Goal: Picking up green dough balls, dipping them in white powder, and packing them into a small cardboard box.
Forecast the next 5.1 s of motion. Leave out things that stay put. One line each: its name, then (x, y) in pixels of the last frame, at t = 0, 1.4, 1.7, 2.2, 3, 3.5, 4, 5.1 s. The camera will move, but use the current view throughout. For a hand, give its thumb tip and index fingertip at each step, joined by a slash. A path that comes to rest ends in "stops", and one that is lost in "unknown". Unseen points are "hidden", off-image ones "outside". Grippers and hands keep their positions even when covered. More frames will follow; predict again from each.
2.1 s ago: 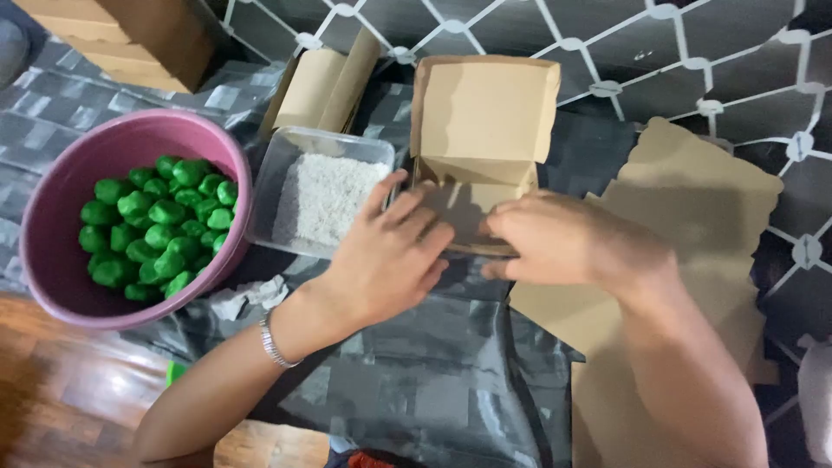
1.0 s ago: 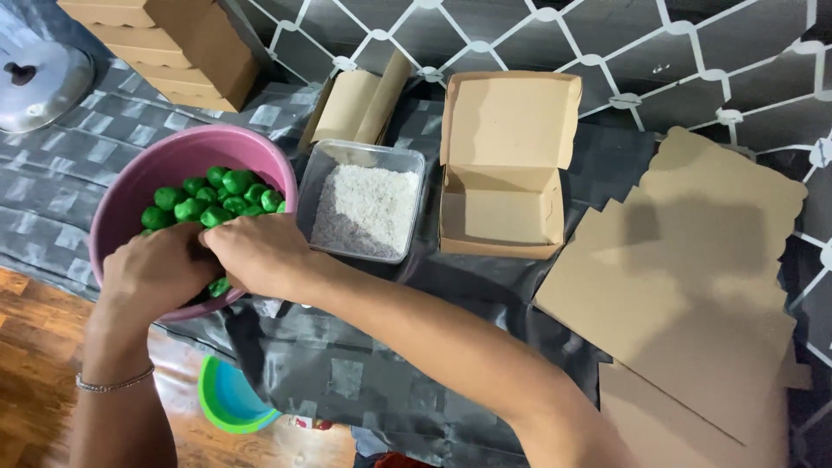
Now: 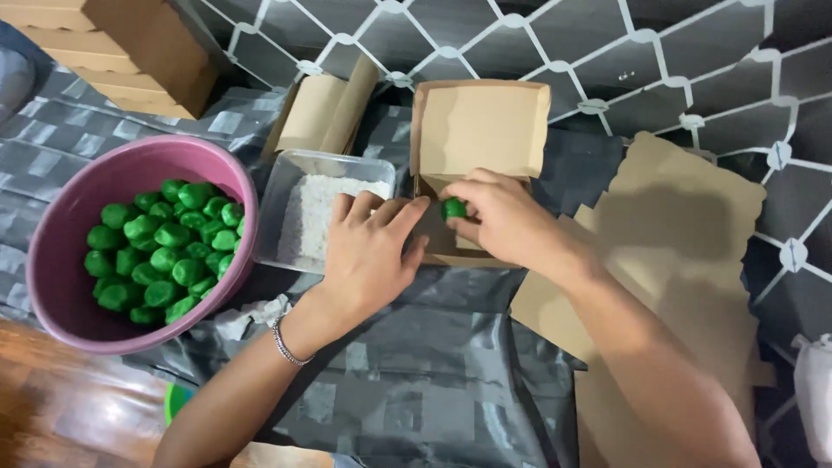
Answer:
green dough ball: (454, 208) (426, 202) (429, 209) stops
green dough ball: hidden hidden hidden hidden hidden (174, 199) (456, 184) (455, 212)
left hand: (419, 238)/(425, 203) (416, 233)/(421, 214) (416, 232)/(412, 216) (162, 221)/(164, 213) (134, 237)/(137, 220) (153, 207)/(169, 171) (416, 204)/(427, 179) (413, 207)/(416, 197)
right hand: (449, 221)/(442, 200) (443, 213)/(448, 212) (444, 210)/(463, 223) (303, 211)/(308, 225) (182, 247)/(140, 228) (174, 205)/(141, 199) (458, 200)/(463, 186) (455, 217)/(458, 209)

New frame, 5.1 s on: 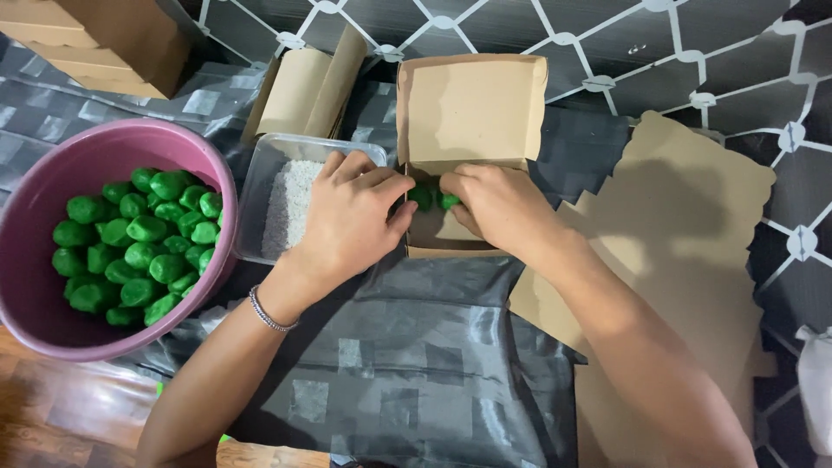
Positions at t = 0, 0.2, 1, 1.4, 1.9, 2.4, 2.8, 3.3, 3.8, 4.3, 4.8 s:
green dough ball: hidden hidden hidden hidden hidden (122, 237) (334, 208) (493, 196) (472, 208) (471, 205) (469, 197)
left hand: (405, 198)/(408, 187) (406, 202)/(409, 189) (405, 203)/(407, 189) (182, 195)/(196, 182) (124, 244)/(144, 216) (144, 244)/(136, 214) (321, 221)/(314, 199) (447, 221)/(446, 208) (449, 251)/(432, 256) (451, 256)/(434, 260) (432, 253)/(428, 257)
right hand: (450, 207)/(453, 198) (448, 200)/(453, 188) (440, 201)/(450, 201) (303, 251)/(290, 260) (173, 272)/(159, 270) (168, 277)/(119, 236) (330, 240)/(293, 199) (504, 199)/(484, 195) (470, 209)/(474, 206) (487, 201)/(478, 186) (479, 210)/(474, 187)

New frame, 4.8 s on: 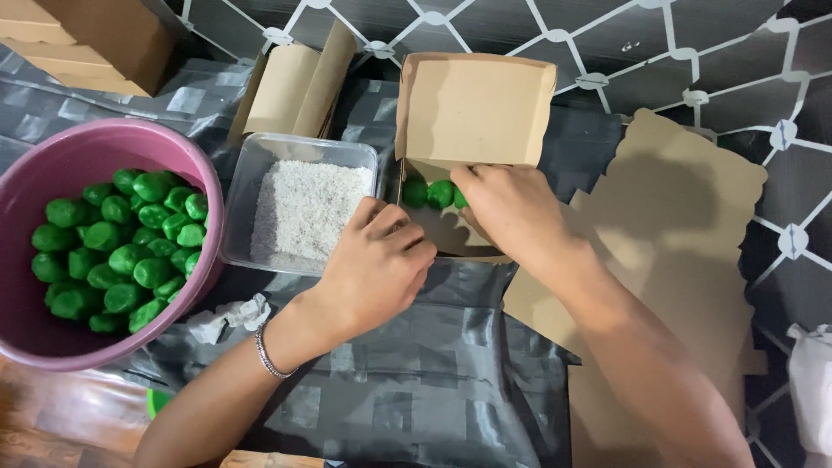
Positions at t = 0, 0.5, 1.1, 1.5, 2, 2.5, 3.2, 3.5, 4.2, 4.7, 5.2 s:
green dough ball: hidden hidden hidden hidden hidden hidden (373, 216) (456, 211) hidden hidden (485, 184)
left hand: (424, 254)/(420, 259) (426, 256)/(419, 262) (366, 245)/(359, 236) (161, 212)/(150, 183) (159, 215)/(151, 179) (137, 207)/(152, 179) (379, 227)/(375, 208) (473, 222)/(453, 165) (437, 243)/(436, 232) (435, 245)/(438, 231) (444, 249)/(441, 232)
right hand: (472, 209)/(466, 187) (470, 199)/(471, 186) (434, 207)/(437, 201) (178, 285)/(168, 294) (171, 275)/(161, 288) (174, 268)/(145, 267) (402, 241)/(377, 206) (478, 237)/(453, 197) (493, 196)/(501, 205) (510, 192)/(506, 204) (512, 196)/(500, 201)

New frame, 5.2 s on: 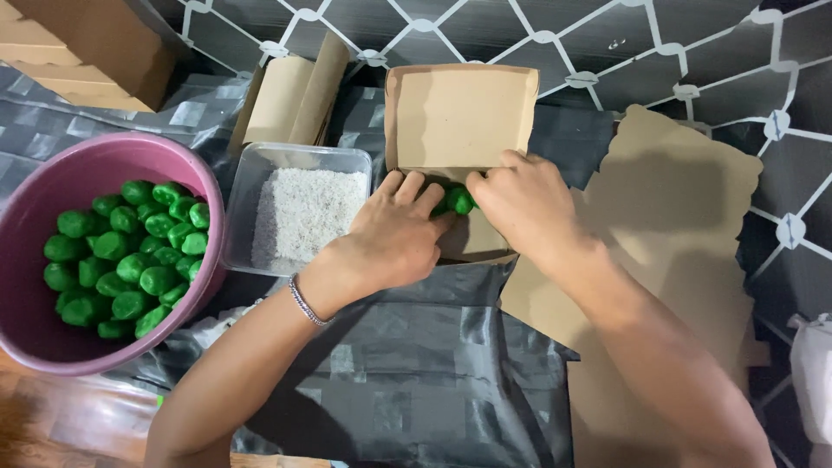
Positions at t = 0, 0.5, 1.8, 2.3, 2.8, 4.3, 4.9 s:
green dough ball: (478, 182) (481, 197) (490, 197) stops
green dough ball: hidden hidden hidden hidden (182, 256) (421, 240) (413, 227)
left hand: (437, 246)/(435, 230) (434, 240)/(448, 212) (126, 275)/(132, 257) (137, 291)/(145, 272) (145, 288)/(142, 248) (398, 245)/(393, 243) (395, 242)/(394, 248)
right hand: (503, 192)/(492, 198) (505, 185)/(495, 190) (179, 271)/(170, 287) (203, 271)/(200, 286) (207, 253)/(160, 260) (437, 242)/(440, 238) (421, 236)/(418, 214)

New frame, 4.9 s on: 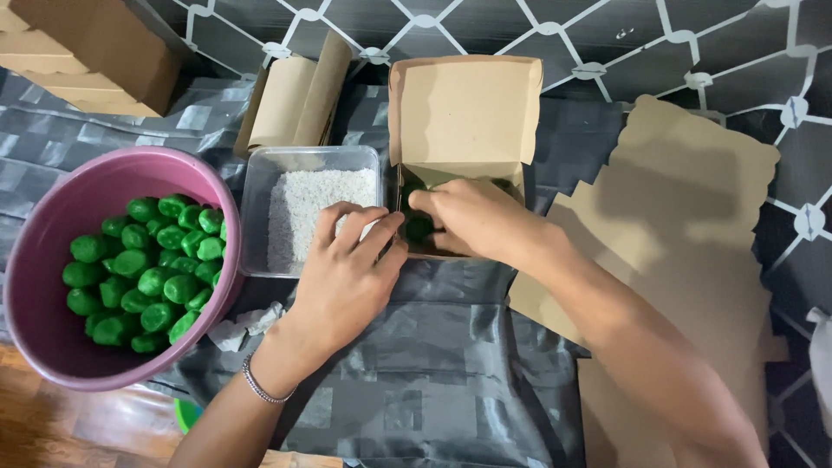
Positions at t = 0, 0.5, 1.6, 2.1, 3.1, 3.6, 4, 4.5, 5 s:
green dough ball: hidden hidden hidden hidden hidden hidden (375, 166) (452, 218) (442, 223)
left hand: (399, 242)/(398, 248) (397, 245)/(396, 248) (371, 251)/(372, 250) (153, 235)/(165, 204) (155, 235)/(163, 241) (141, 232)/(150, 234) (251, 203)/(255, 212) (418, 241)/(411, 223) (415, 245)/(404, 228)
right hand: (425, 235)/(422, 213) (430, 231)/(420, 208) (399, 205)/(425, 203) (189, 275)/(162, 266) (199, 249)/(187, 228) (167, 227)/(143, 228) (364, 177)/(353, 167) (461, 216)/(444, 211) (448, 214)/(437, 211)

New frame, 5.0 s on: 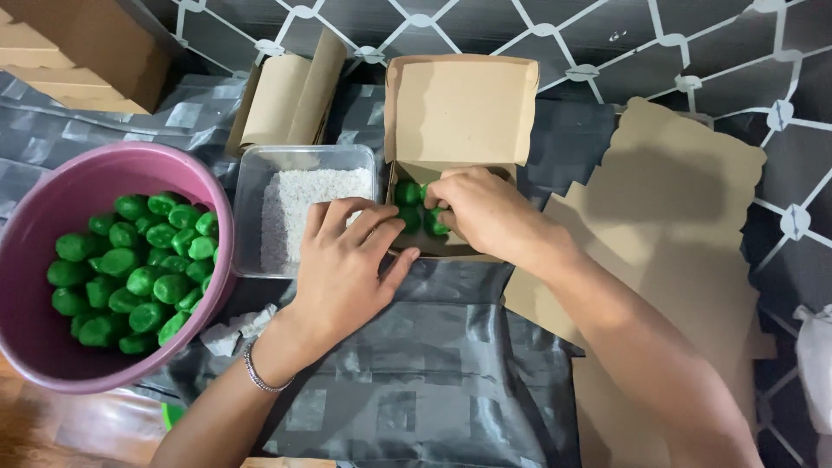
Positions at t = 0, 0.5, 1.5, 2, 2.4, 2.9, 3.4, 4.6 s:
green dough ball: hidden hidden hidden hidden hidden hidden (136, 293) (459, 197)
left hand: (411, 244)/(400, 226) (413, 246)/(402, 230) (406, 245)/(392, 252) (260, 214)/(256, 201) (137, 291)/(146, 268) (147, 309)/(144, 271) (151, 305)/(140, 284) (279, 243)/(269, 209)
right hand: (444, 213)/(433, 209) (444, 221)/(440, 213) (422, 235)/(438, 212) (312, 261)/(299, 240) (187, 293)/(172, 308) (182, 277)/(126, 285) (192, 271)/(129, 288) (451, 206)/(467, 190)

